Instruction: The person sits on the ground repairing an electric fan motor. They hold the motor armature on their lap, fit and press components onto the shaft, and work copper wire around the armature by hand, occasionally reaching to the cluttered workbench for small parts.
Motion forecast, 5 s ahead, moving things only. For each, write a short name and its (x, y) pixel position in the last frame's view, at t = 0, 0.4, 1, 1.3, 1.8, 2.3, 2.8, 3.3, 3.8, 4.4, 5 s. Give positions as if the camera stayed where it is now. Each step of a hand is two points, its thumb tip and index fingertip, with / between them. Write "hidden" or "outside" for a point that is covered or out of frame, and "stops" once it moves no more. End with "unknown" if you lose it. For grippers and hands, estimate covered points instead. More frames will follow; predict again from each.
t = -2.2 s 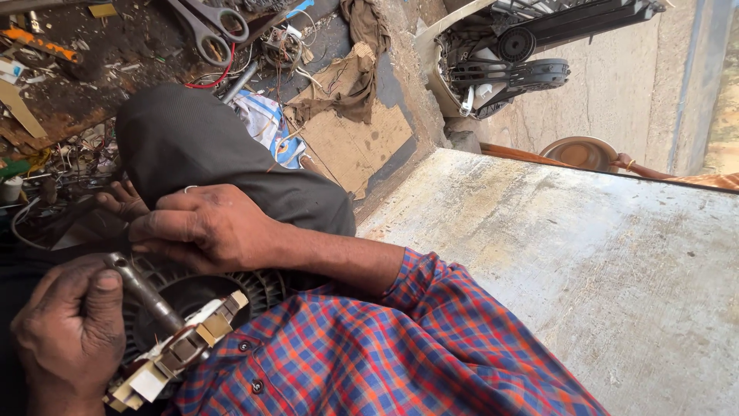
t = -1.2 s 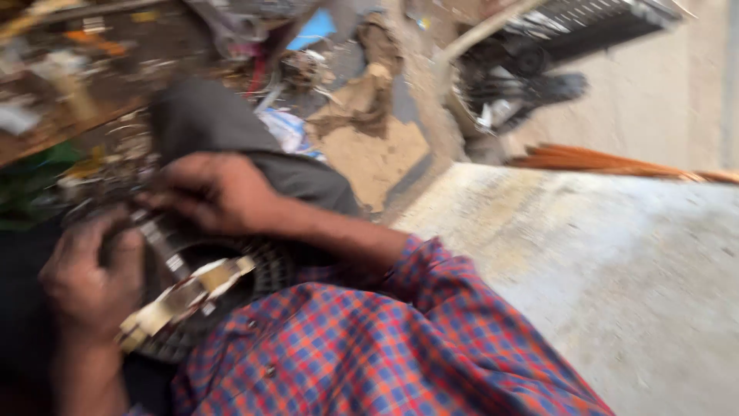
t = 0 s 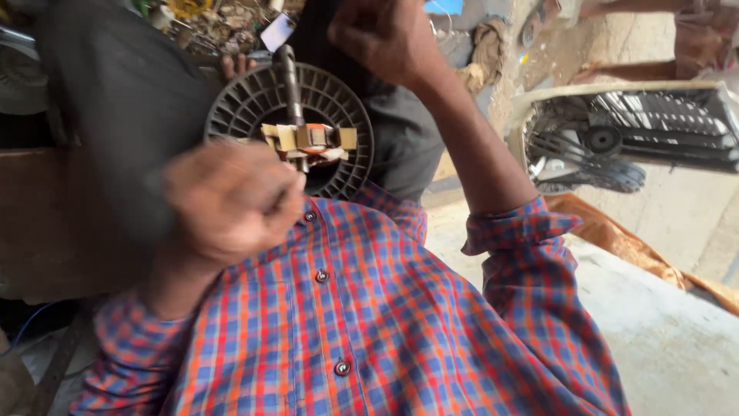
thin copper wire: (323, 75) (337, 66) (361, 48) (373, 90) (395, 169) (334, 45) hidden hidden hidden hidden hidden
left hand: (298, 166)/(285, 161) (316, 94)/(309, 81) (354, 100)/(317, 88) (322, 67)/(297, 60) (306, 100)/(301, 91) (325, 102)/(303, 92) (315, 187)/(314, 173) (334, 87)/(321, 71) (313, 192)/(312, 181) (317, 81)/(303, 66) (310, 205)/(308, 191)
right hand: (336, 31)/(339, 27) (371, 168)/(364, 163) outside outside (364, 283)/(338, 262) (364, 16)/(368, 9) (349, 194)/(344, 185) (393, 100)/(387, 96) (339, 160)/(334, 146) (404, 73)/(414, 66) (336, 172)/(332, 161)

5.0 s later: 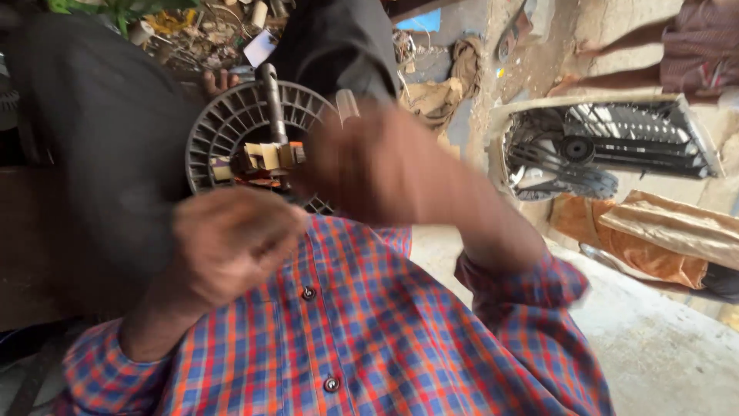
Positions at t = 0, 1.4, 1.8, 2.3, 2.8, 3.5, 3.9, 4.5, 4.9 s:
fan motor armature with steel shaft: (277, 158) (279, 164) (283, 162) (283, 163) (289, 163) (291, 160) (286, 162) (303, 173) (281, 164)
left hand: (291, 225)/(288, 212) (299, 206)/(294, 195) (321, 118)/(297, 103) (301, 222)/(300, 209) (313, 128)/(291, 112) (282, 176)/(271, 171) (295, 112)/(286, 100) (315, 139)/(295, 133) (291, 140)/(285, 126)
right hand: (316, 193)/(311, 182) (312, 152)/(318, 132) (357, 69)/(372, 66) (336, 230)/(323, 215) (375, 43)/(383, 35) (319, 59)/(318, 52) (348, 219)/(335, 207) (364, 25)/(369, 20) (348, 271)/(336, 256)

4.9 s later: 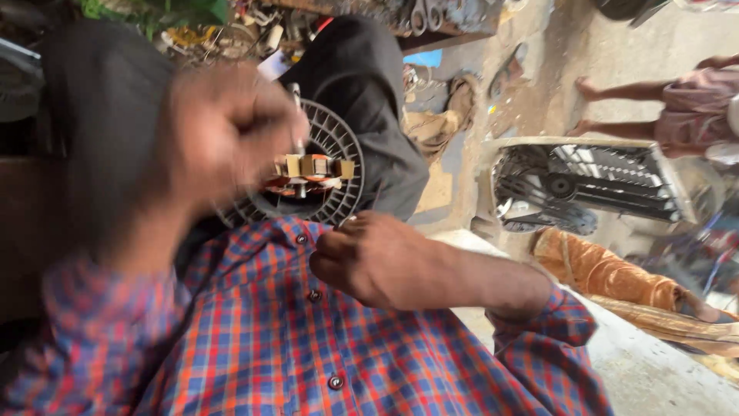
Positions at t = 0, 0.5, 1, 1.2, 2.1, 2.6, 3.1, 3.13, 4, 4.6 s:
fan motor armature with steel shaft: (298, 169) (316, 172) (300, 169) (294, 172) (303, 167) (309, 163) (298, 169) (297, 169) (306, 165) (307, 161)
thin copper wire: (340, 97) (337, 99) (334, 93) (343, 81) hidden hidden hidden hidden hidden hidden
left hand: (310, 148)/(306, 134) (294, 163)/(286, 158) (327, 132)/(298, 112) (302, 116)/(287, 110) (345, 122)/(326, 108) (289, 198)/(292, 181) (309, 128)/(294, 114) (305, 130)/(292, 116) (347, 111)/(325, 104) (300, 196)/(297, 192)
right hand: (348, 277)/(337, 261) (366, 60)/(380, 60) (373, 27)/(385, 32) (374, 98)/(383, 95) (382, 77)/(399, 71) (365, 260)/(364, 245) (377, 154)/(376, 150) (370, 174)/(366, 169) (395, 75)/(404, 74) (325, 122)/(329, 116)

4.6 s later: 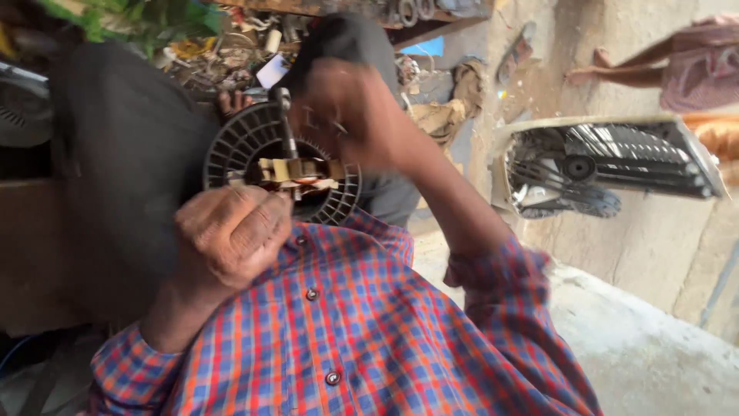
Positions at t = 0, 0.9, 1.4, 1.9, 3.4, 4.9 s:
left hand: (290, 207)/(286, 204) (304, 216)/(298, 208) (339, 87)/(328, 85) (298, 184)/(305, 169) (330, 133)/(306, 116) (297, 163)/(284, 160)
right hand: (310, 131)/(314, 124) (310, 180)/(303, 166) (370, 146)/(371, 134) (342, 308)/(326, 292) (375, 82)/(392, 81) (332, 63)/(334, 58)

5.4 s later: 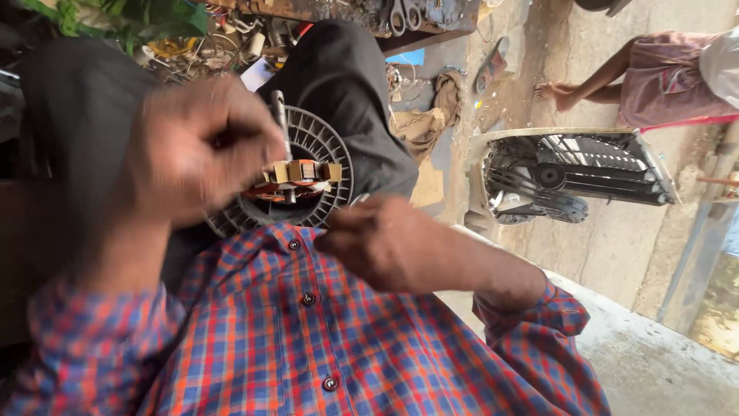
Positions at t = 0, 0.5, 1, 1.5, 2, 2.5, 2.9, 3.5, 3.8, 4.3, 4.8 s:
thin copper wire: (356, 179) (347, 146) (345, 124) hidden hidden hidden hidden hidden hidden hidden hidden
left hand: (276, 157)/(265, 147) (322, 113)/(311, 112) (304, 114)/(292, 115) (293, 135)/(281, 124) (285, 220)/(285, 210) (298, 130)/(288, 117) (299, 219)/(293, 218) (307, 146)/(297, 129) (306, 220)/(307, 207) (310, 125)/(295, 112) (302, 227)/(306, 213)
right hand: (349, 261)/(334, 248) (366, 166)/(369, 163) (379, 134)/(381, 132) (336, 202)/(332, 193) (305, 150)/(304, 137) (349, 177)/(351, 165) (314, 178)/(313, 168) (349, 117)/(371, 104) (305, 136)/(326, 115) (358, 92)/(370, 85) (325, 223)/(311, 218)

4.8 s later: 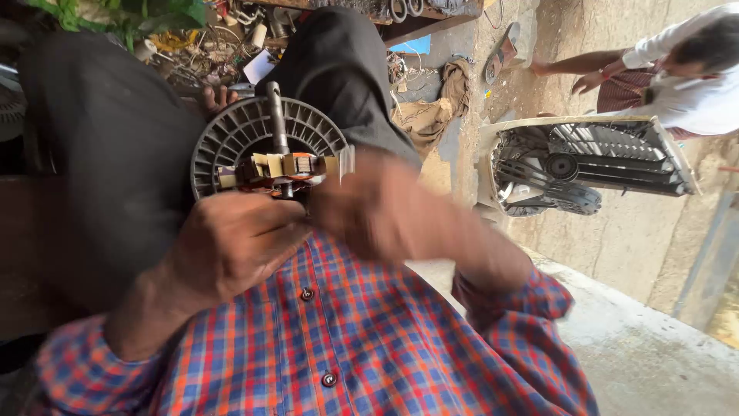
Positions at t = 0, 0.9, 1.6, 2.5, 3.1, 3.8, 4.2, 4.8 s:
thin copper wire: hidden hidden (315, 205) hidden hidden (318, 87) (307, 199) (316, 176)
left hand: (300, 219)/(303, 204) (302, 213)/(297, 197) (280, 130)/(272, 124) (289, 161)/(289, 154) (312, 127)/(298, 114) (300, 144)/(286, 146) (288, 139)/(281, 126) (300, 123)/(293, 111)
right hand: (323, 214)/(308, 208) (320, 200)/(316, 187) (337, 258)/(328, 244) (341, 256)/(334, 242) (375, 83)/(386, 84) (343, 50)/(355, 49) (327, 227)/(323, 215) (324, 186)/(326, 169)

